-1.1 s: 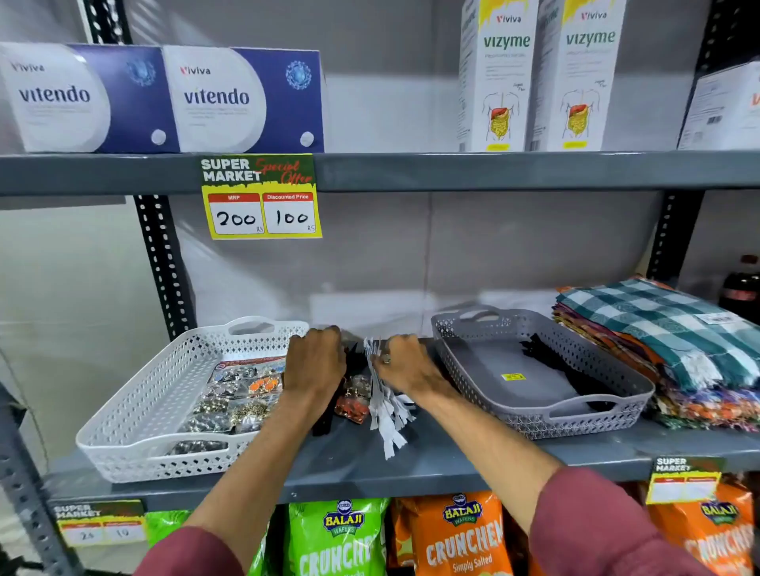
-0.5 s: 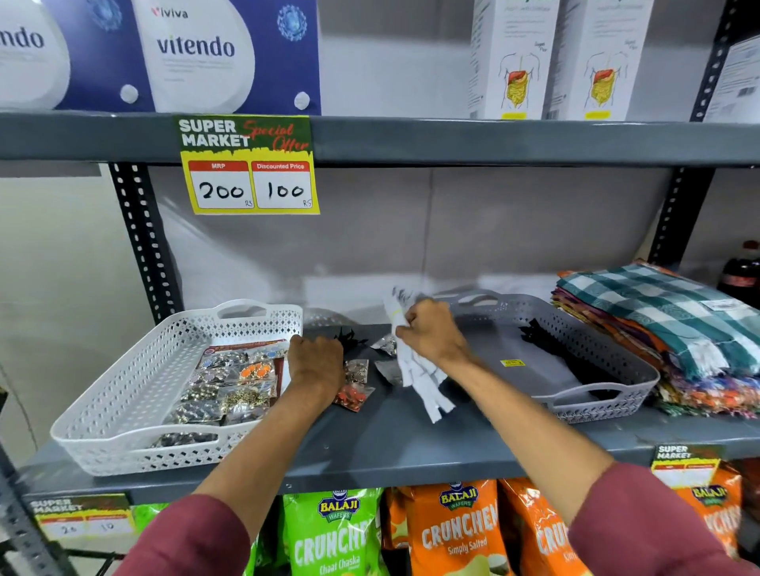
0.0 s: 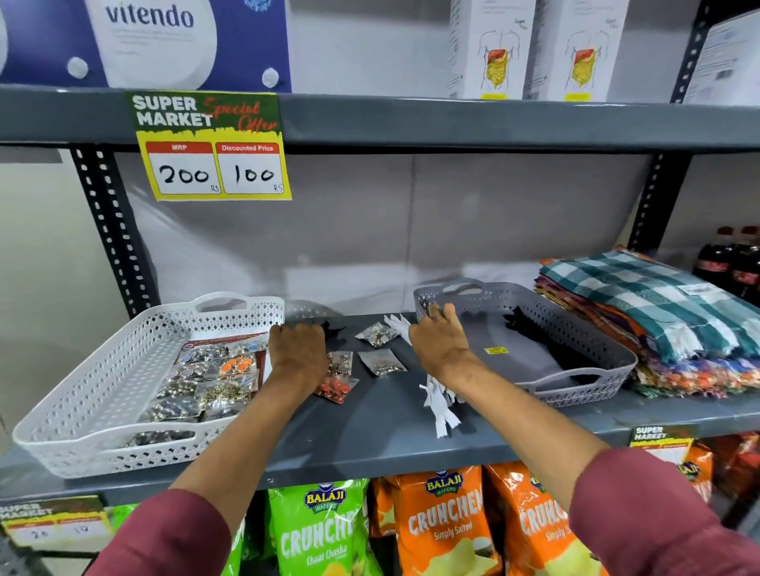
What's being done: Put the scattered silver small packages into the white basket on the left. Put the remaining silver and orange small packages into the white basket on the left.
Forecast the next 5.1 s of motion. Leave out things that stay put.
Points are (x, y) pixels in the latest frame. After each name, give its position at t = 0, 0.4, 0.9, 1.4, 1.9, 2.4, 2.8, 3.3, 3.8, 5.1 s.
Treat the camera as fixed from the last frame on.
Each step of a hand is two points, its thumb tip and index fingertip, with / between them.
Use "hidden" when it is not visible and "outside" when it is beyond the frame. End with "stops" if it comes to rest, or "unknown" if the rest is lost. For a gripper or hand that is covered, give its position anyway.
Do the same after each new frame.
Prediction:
bundle of black strips: (323, 333) (322, 275) (443, 378) (421, 393) stops
small silver packet: (376, 334) (376, 334) (376, 334) (376, 334) (376, 334) (361, 330) (351, 327) (306, 352) (314, 361) (162, 343)
small silver packet: (381, 362) (381, 362) (381, 362) (381, 362) (352, 363) (347, 372) (347, 372) (347, 372) (349, 371) (220, 339)
left hand: (310, 347)/(306, 340) (345, 303)/(337, 296) (434, 365)/(423, 356) (332, 355)/(351, 336) (309, 362)/(308, 359) (307, 362)/(317, 337) (305, 475)/(311, 446) (283, 425)/(285, 419) (319, 343)/(342, 337) (184, 342)/(178, 349)
right hand: (430, 345)/(426, 341) (425, 312)/(425, 322) (414, 311)/(411, 313) (379, 345)/(369, 344) (367, 362)/(358, 363) (342, 335)/(330, 331) (358, 335)/(365, 320) (308, 370)/(310, 351) (349, 372)/(360, 356) (238, 342)/(237, 324)

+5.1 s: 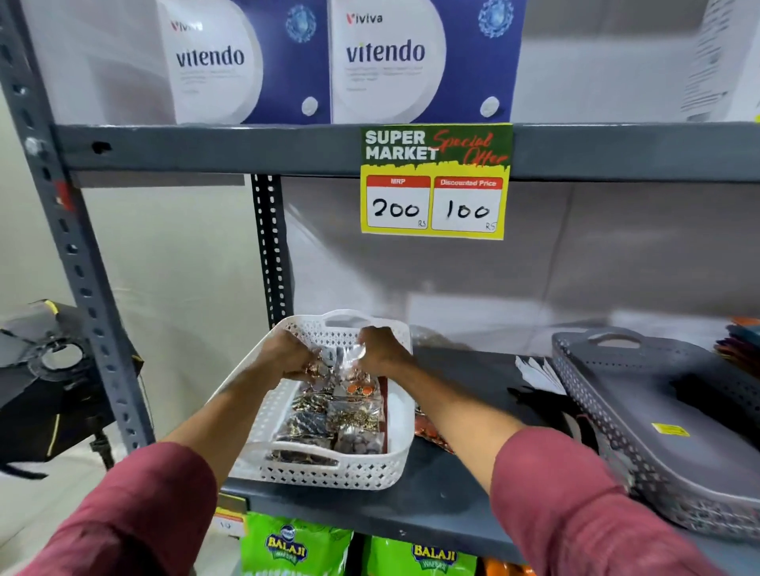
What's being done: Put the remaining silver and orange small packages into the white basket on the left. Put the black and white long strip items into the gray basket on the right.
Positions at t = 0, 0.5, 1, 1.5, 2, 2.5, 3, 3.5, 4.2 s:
bundle of white strips: (546, 382) (546, 382) (546, 382) (546, 382) (546, 382) (546, 382) (546, 382) (589, 442) (571, 442)
bundle of black strips: (564, 413) (564, 413) (564, 413) (564, 413) (564, 413) (564, 413) (564, 413) (564, 413) (509, 425)
small silver packet: (432, 404) (432, 404) (461, 373) (487, 344) (472, 318) (437, 313) (352, 386) hidden hidden
small orange packet: (430, 430) (430, 430) (430, 430) (430, 430) (426, 456) (366, 338) (320, 389) (313, 388) (313, 388)
left hand: (318, 356)/(312, 362) (375, 349)/(366, 331) (454, 426)/(474, 425) (440, 443)/(466, 436) (423, 472)/(448, 450) (359, 332)/(348, 341) (305, 392)/(287, 362) (490, 371)/(477, 383) (524, 387)/(516, 398)
right hand: (364, 365)/(364, 345) (414, 338)/(408, 338) (468, 400)/(463, 401) (484, 336)/(503, 323) (470, 311)/(481, 303) (433, 309)/(445, 301) (354, 391)/(358, 358) (540, 371)/(531, 371) (577, 389)/(574, 389)

